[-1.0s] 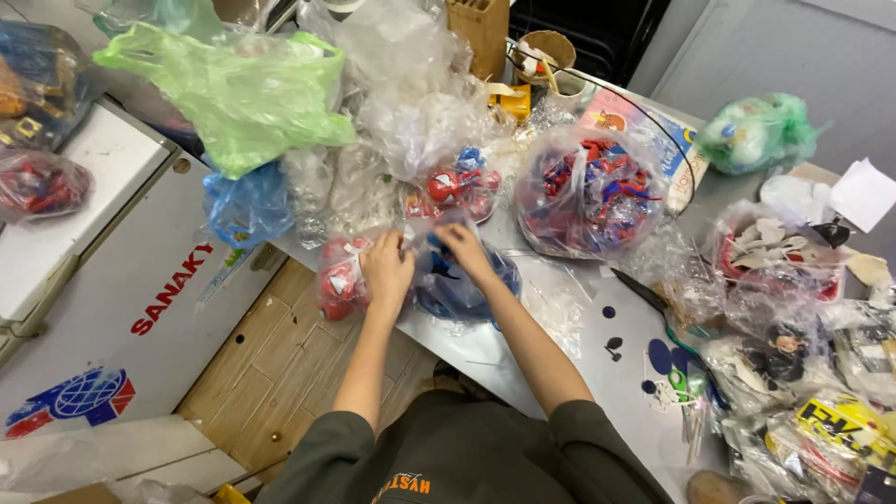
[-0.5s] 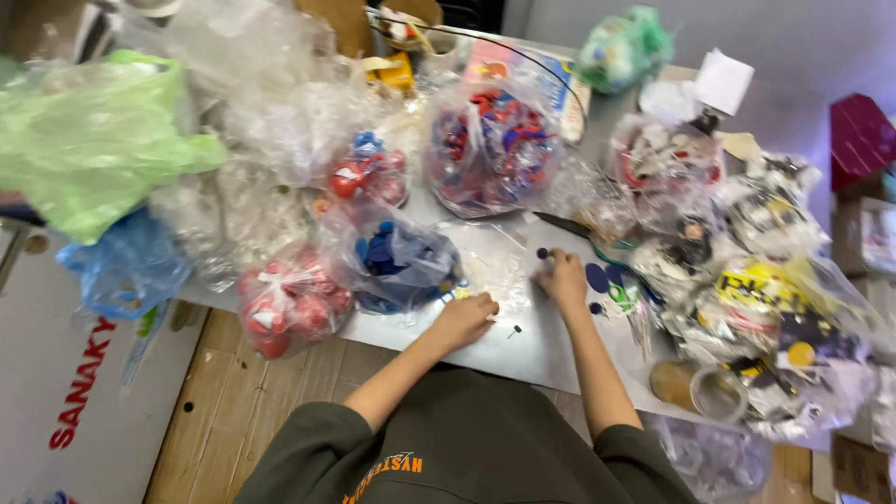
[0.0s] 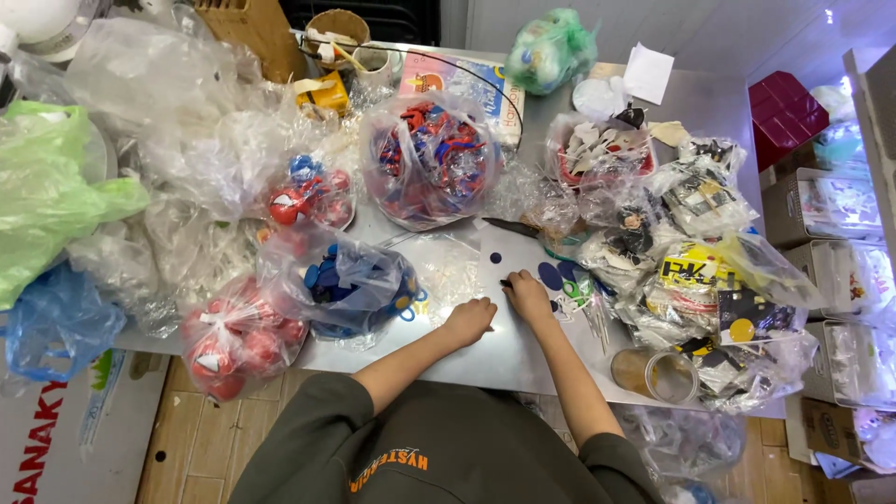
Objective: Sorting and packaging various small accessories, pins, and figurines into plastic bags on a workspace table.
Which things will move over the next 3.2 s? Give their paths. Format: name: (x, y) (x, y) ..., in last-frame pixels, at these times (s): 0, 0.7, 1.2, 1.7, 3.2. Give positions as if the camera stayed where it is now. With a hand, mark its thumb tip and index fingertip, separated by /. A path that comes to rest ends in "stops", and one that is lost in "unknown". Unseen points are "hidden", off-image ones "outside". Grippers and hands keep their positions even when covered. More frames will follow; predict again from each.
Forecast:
large navy disc: (550, 276) (550, 276) (559, 270) (528, 262) (565, 344)
large navy disc: (567, 270) (567, 270) (567, 270) hidden (518, 254)
small navy disc: (496, 258) (554, 302) (569, 343) (568, 348) hidden
small black pin: (505, 284) (550, 303) (582, 317) (580, 324) hidden
left hand: (491, 330)/(489, 313) (546, 303)/(544, 290) (563, 283)/(570, 263) (533, 276)/(530, 252) (532, 264)/(529, 242)
right hand: (504, 289)/(510, 280) (571, 300)/(546, 299) (576, 317)/(567, 316) (575, 319)/(562, 318) (585, 326)/(567, 321)

